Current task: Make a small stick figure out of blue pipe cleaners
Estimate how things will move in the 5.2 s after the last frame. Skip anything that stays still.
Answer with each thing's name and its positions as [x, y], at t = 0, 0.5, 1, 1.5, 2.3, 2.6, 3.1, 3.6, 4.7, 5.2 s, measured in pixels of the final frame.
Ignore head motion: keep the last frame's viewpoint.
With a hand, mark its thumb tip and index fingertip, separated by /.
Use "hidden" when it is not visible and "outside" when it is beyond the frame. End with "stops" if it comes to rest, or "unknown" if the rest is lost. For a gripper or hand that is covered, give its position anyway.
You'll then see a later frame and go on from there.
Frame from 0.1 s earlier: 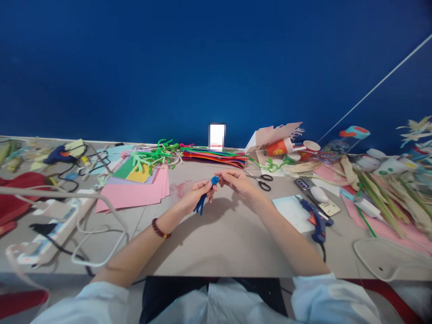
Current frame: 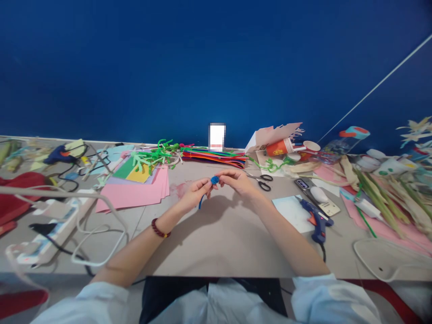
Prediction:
blue pipe cleaner figure with round head: [208, 190] [206, 182] [210, 184] [209, 192] [214, 190] [212, 187] [211, 190] [212, 189] [214, 179] [215, 180]
left hand: [213, 183]/[215, 189] [211, 183]/[213, 182] [211, 184]/[213, 191] [214, 184]/[217, 186] [213, 182]/[214, 183] [210, 180]/[211, 180] [208, 178]/[209, 179] [209, 179]/[208, 170] [207, 178]/[208, 176] [206, 179]/[207, 178]
right hand: [220, 177]/[216, 176] [216, 179]/[215, 176] [216, 180]/[215, 180] [221, 172]/[216, 172] [217, 175]/[215, 179] [213, 179]/[209, 185] [207, 186]/[207, 193] [208, 184]/[206, 189] [213, 181]/[212, 180] [215, 181]/[212, 182]

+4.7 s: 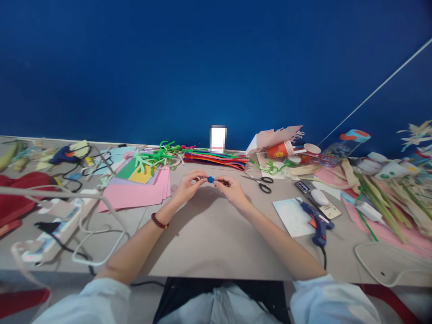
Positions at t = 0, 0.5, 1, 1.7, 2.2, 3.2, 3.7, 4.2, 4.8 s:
blue pipe cleaner figure with round head: [215, 181] [215, 182] [213, 182] [218, 189] [210, 185] [211, 188] [211, 187] [203, 189] [207, 196]
left hand: [208, 179]/[209, 178] [207, 180]/[208, 179] [207, 181]/[207, 181] [213, 182]/[215, 181] [210, 182]/[209, 184] [205, 180]/[206, 167] [207, 180]/[211, 180] [208, 180]/[207, 182] [216, 189]/[216, 193]
right hand: [214, 182]/[213, 182] [215, 183]/[213, 183] [217, 185]/[213, 185] [216, 182]/[220, 177] [206, 188]/[208, 193] [210, 187]/[207, 193] [209, 186]/[206, 190] [214, 184]/[214, 180] [220, 189]/[214, 185]

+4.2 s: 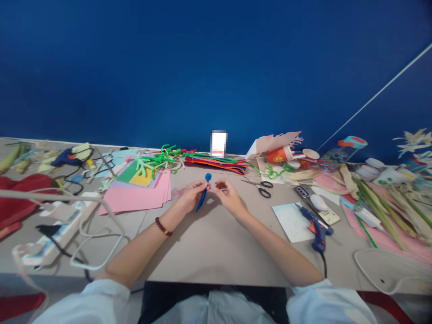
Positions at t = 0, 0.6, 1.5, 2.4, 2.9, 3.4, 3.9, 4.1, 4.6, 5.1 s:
blue pipe cleaner figure with round head: [204, 193] [207, 200] [216, 192] [207, 194] [218, 196] [208, 194] [211, 188] [213, 189] [214, 189] [207, 191]
left hand: [209, 184]/[208, 187] [217, 193]/[216, 197] [210, 195]/[213, 197] [213, 194]/[214, 198] [210, 194]/[212, 198] [214, 189]/[214, 193] [213, 190]/[214, 190] stops
right hand: [215, 188]/[215, 185] [221, 193]/[215, 189] [220, 195]/[218, 198] [218, 195]/[216, 199] [217, 195]/[217, 197] [220, 188]/[216, 179] [218, 189]/[215, 183] [217, 190]/[212, 185] [218, 191]/[215, 189] [218, 192]/[216, 194]

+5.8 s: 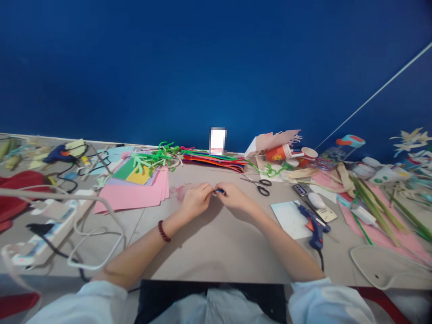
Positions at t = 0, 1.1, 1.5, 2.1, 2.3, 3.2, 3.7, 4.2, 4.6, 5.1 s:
left hand: [209, 192]/[212, 194] [210, 190]/[215, 190] [208, 188]/[213, 187] [211, 189]/[213, 188] [214, 190]/[215, 190] [207, 181]/[204, 175] [209, 184]/[210, 179] [208, 184]/[210, 182] [210, 185]/[211, 176] [213, 186]/[212, 177]
right hand: [218, 193]/[215, 194] [217, 188]/[212, 184] [216, 186]/[212, 183] [215, 187]/[212, 178] [217, 185]/[212, 179] [212, 186]/[214, 183] [212, 186]/[210, 189] [211, 186]/[211, 191] [213, 184]/[212, 187] [214, 183]/[216, 188]

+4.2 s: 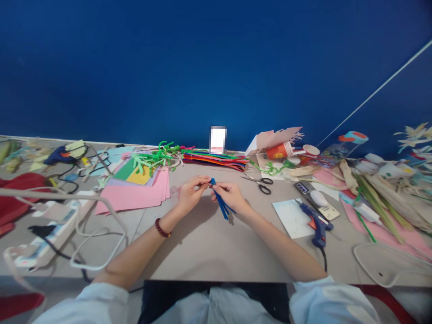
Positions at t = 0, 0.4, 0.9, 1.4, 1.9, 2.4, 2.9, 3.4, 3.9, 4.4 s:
blue pipe cleaner figure with round head: [218, 196] [219, 194] [221, 194] [219, 196] [214, 189] [208, 192] [209, 190] [225, 173] [222, 172] [222, 171]
left hand: [208, 184]/[211, 181] [211, 184]/[211, 175] [213, 186]/[213, 176] [212, 187]/[212, 175] [211, 183]/[214, 181] [209, 183]/[208, 184] [210, 181]/[210, 183] [226, 174]/[229, 175] [225, 170]/[227, 171] [223, 171]/[226, 172]
right hand: [212, 186]/[212, 191] [213, 184]/[213, 187] [215, 183]/[217, 187] [214, 185]/[214, 190] [213, 187]/[211, 190] [209, 190]/[208, 192] [244, 167]/[240, 165] stops

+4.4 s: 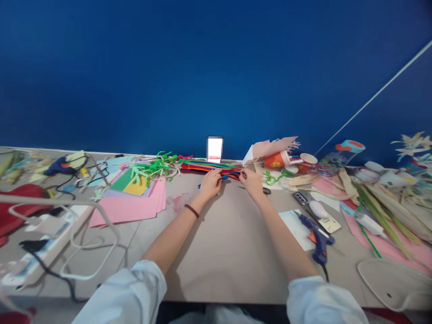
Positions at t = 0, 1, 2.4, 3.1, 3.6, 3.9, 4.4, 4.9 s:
blue pipe cleaner figure with round head: [219, 181] [216, 179] [208, 199] [207, 197] [205, 197] [200, 195] stops
single straight blue pipe cleaner: hidden [284, 149] [232, 196] [227, 193] [223, 192] [219, 189] stops
left hand: [221, 180]/[224, 181] [220, 177]/[222, 179] [214, 192]/[214, 195] [212, 188]/[211, 191] [209, 186]/[208, 191] [203, 182]/[201, 188] stops
right hand: [242, 174]/[239, 174] [309, 148]/[309, 144] [214, 190]/[220, 188] [216, 190]/[218, 192] [215, 191]/[216, 192] [219, 189]/[219, 190] [221, 188]/[220, 190] [222, 188]/[221, 189]

